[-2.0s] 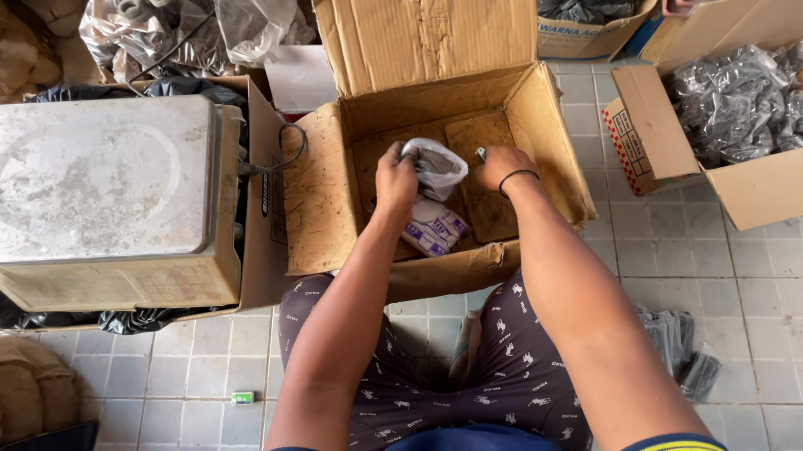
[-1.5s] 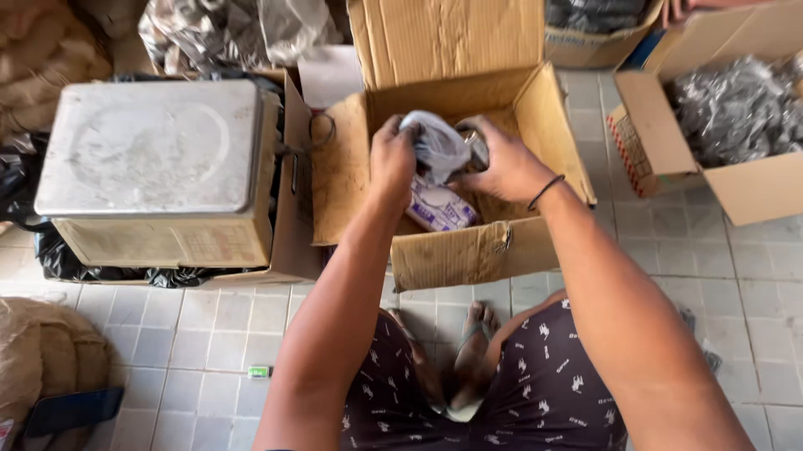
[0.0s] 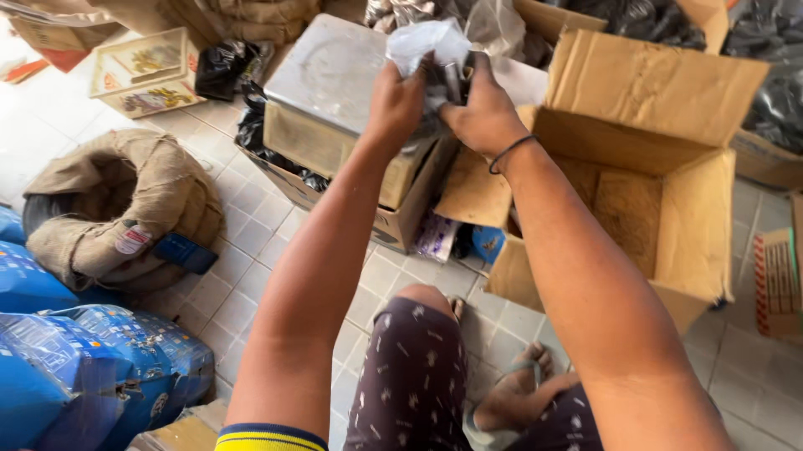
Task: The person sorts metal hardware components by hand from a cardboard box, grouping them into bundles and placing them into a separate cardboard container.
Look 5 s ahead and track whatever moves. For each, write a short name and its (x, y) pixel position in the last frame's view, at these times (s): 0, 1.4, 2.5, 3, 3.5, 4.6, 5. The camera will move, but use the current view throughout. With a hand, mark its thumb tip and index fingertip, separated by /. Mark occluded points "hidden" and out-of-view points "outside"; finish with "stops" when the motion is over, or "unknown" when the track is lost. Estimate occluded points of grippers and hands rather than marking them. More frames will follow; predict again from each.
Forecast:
open brown cardboard box: (615, 194) (615, 194) (615, 194) (615, 194) (615, 194) (638, 191) outside
open clear plastic bag of nails: (427, 60) (347, 71) (350, 63) stops
small orange and metal stapler: (455, 81) (393, 87) (419, 113) stops
purple and white pack of plastic bags: hidden hidden (546, 228) (589, 156) (394, 56) (390, 90) (390, 90)
left hand: (437, 48)/(441, 64) (370, 56)/(358, 77) (568, 190)/(554, 191) (569, 137)/(529, 120) (377, 57)/(379, 66) (563, 180)/(527, 146) (623, 221)/(605, 155)
right hand: (444, 111)/(464, 65) (395, 103)/(389, 84) (554, 240)/(558, 242) (575, 169)/(589, 159) (414, 89)/(429, 62) (606, 261)/(596, 272) (683, 311)/(677, 305)

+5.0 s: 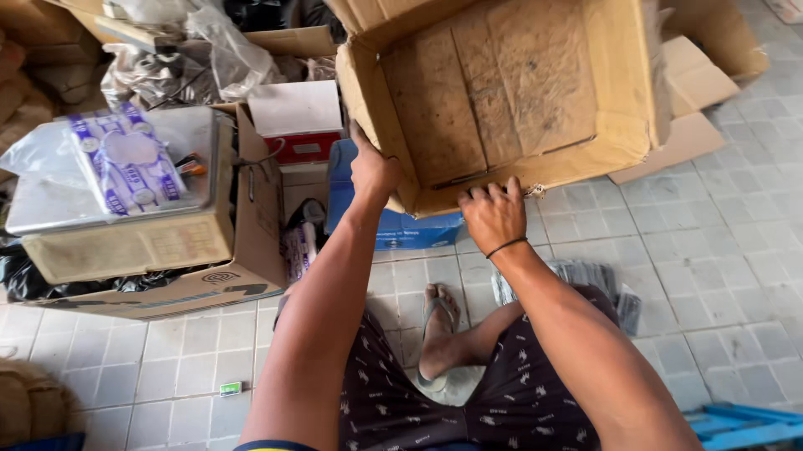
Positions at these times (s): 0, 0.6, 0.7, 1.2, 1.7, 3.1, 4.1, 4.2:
open brown cardboard box: (496, 94) (523, 180) (528, 187) (560, 191) (503, 172) (470, 201) stops
few loose long nails: hidden (465, 228) (465, 228) (465, 228) (465, 228) (404, 250) stops
left hand: (392, 168)/(350, 129) (432, 176)/(427, 147) (433, 173)/(433, 146) (465, 173)/(462, 144) (404, 201)/(394, 178) (369, 231)/(351, 217) stops
right hand: (468, 205)/(463, 203) (583, 196)/(588, 178) (627, 204)/(648, 184) (610, 282)/(617, 274) (575, 239)/(580, 229) (413, 261)/(411, 246) (415, 262)/(420, 261) (414, 263)/(415, 256)

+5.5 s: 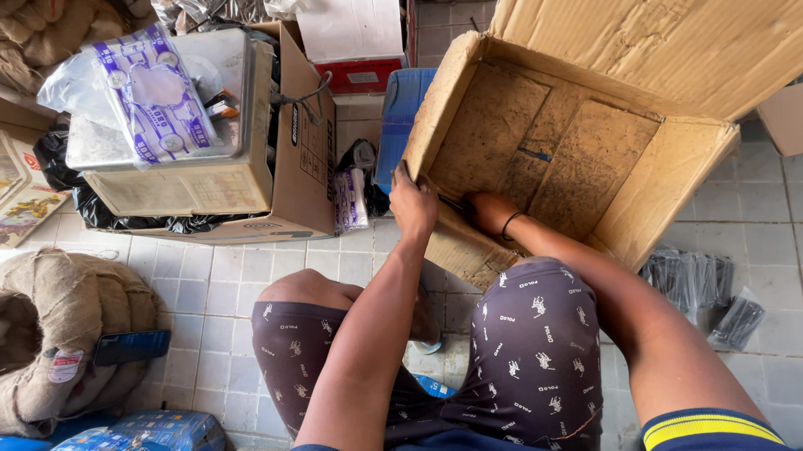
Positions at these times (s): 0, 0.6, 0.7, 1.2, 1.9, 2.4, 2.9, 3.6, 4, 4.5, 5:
open brown cardboard box: (558, 157) (564, 156) (559, 152) (515, 128) (518, 102) (518, 102) (518, 102) (518, 102) (518, 102) (516, 118) (588, 115)
few loose long nails: (454, 203) (460, 204) (483, 194) (497, 149) (363, 91) (297, 94) (259, 79) (203, 77) (214, 84) stops
left hand: (417, 181)/(399, 160) (420, 175)/(401, 155) (421, 180)/(410, 161) (406, 154)/(380, 146) (330, 76)/(353, 92) (244, 74)/(263, 79) (222, 79)/(222, 99) (209, 100)/(219, 101) (261, 98)/(254, 99) (432, 137)/(397, 124) (481, 85)/(459, 65)
right hand: (457, 216)/(457, 211) (456, 214)/(463, 218) (484, 204)/(487, 199) (506, 168)/(511, 181) (369, 95)/(368, 95) (309, 101)/(302, 92) (266, 72)/(268, 74) (190, 80)/(191, 70) (240, 55)/(238, 49) (585, 136)/(611, 79) (673, 204)/(682, 208)

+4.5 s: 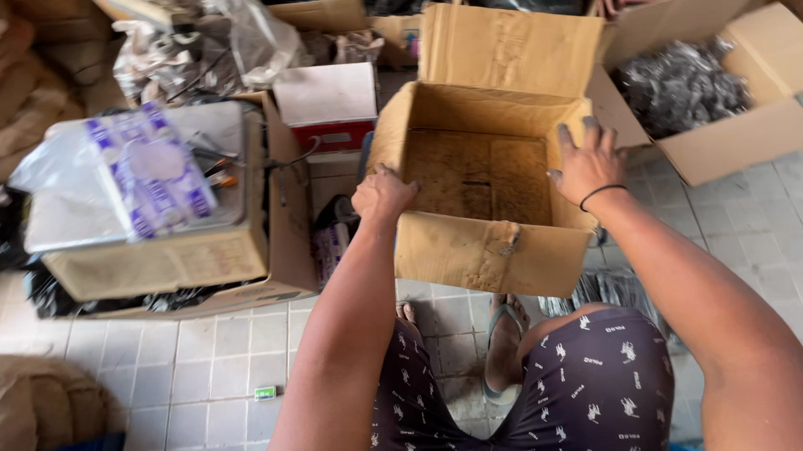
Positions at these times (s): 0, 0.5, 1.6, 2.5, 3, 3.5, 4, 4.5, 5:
open brown cardboard box: (489, 169) (551, 164) (620, 167) (615, 170) (604, 189) (608, 223) (610, 213) (603, 239) (590, 241)
sealed packet of nails: hidden hidden hidden hidden hidden hidden (682, 374) (683, 400) (747, 399)
left hand: (419, 189)/(383, 179) (464, 144)/(441, 127) (555, 209)/(532, 186) (547, 202)/(529, 175) (535, 223)/(516, 199) (531, 258)/(512, 235) (527, 246)/(522, 200) (528, 271)/(515, 222) (516, 267)/(499, 234)
right hand: (550, 181)/(563, 135) (627, 232)/(633, 235) (639, 313)/(670, 294) (556, 300)/(556, 276) (608, 340)/(596, 309) (586, 372)/(586, 341) (675, 405)/(707, 388) (683, 421)/(706, 400) (724, 405)/(774, 412)

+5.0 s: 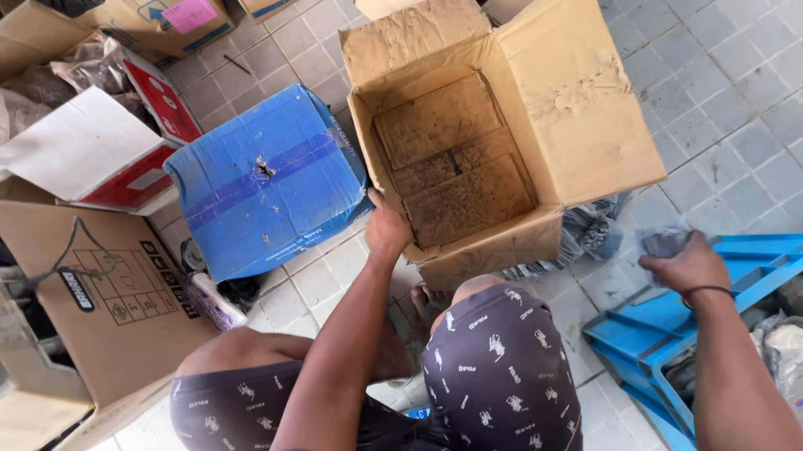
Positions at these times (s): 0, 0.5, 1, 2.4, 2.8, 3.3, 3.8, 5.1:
sealed packet of nails: (662, 242) (445, 160) (391, 147) stops
sealed packet of nails: hidden hidden hidden (576, 293) (490, 147) (423, 132) stops
left hand: (396, 223)/(366, 196) (399, 223)/(379, 206) (405, 221)/(378, 201) (508, 228)/(494, 211) (472, 142)/(469, 143) (430, 139)/(416, 136) (448, 160)/(437, 152) (501, 232)/(506, 215)
right hand: (639, 264)/(688, 245) (424, 175)/(454, 143) (381, 156)/(395, 148) (562, 301)/(565, 297) (453, 166)/(481, 141) (412, 140)/(431, 128) (563, 188)/(560, 190) (518, 231)/(517, 222)

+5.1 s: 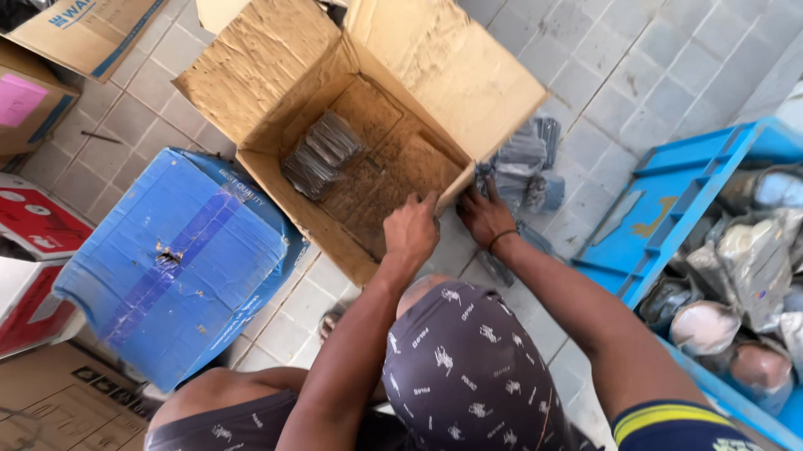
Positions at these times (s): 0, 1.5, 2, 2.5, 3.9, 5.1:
sealed packet of nails: hidden (526, 244) (333, 149) (356, 171) (356, 171) hidden
sealed packet of nails: (543, 192) (543, 192) (543, 192) (568, 191) (383, 153) (355, 110)
left hand: (437, 225)/(437, 205) (466, 222)/(457, 205) (346, 139)/(339, 142) (476, 161)/(480, 134) (379, 139)/(381, 139) (356, 124)/(322, 108)
right hand: (456, 214)/(453, 205) (513, 266)/(517, 240) (376, 147)/(382, 102) (529, 221)/(559, 197) (379, 174)/(397, 145) (376, 140)/(365, 111)

